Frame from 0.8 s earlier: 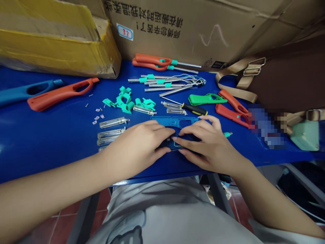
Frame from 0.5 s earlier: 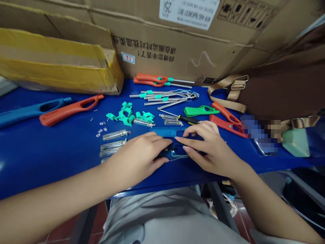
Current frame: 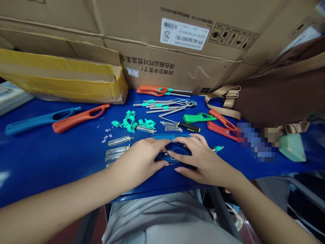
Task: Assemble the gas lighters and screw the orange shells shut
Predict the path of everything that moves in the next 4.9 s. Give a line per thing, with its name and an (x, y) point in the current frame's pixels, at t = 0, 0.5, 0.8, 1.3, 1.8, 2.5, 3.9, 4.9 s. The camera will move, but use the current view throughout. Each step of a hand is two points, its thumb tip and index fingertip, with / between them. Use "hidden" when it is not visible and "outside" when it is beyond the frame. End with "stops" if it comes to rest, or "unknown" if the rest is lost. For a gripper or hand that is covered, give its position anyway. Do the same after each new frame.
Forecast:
teal plastic trigger piece: hidden hidden (148, 124) (158, 124) (173, 126) (164, 132) (171, 140) (175, 144)
left hand: (166, 161)/(172, 143) (167, 162)/(170, 154) (165, 161)/(168, 156) (163, 154)/(165, 149) (168, 139)/(168, 118) (162, 137)/(156, 146) (174, 138)/(171, 136) (161, 149)/(166, 141)
right hand: (179, 168)/(168, 155) (164, 130)/(157, 128) (156, 128)/(149, 126) (163, 129)/(162, 127) (174, 133)/(173, 129) (170, 137)/(166, 130) (175, 138)/(176, 140) (183, 145)/(182, 146)

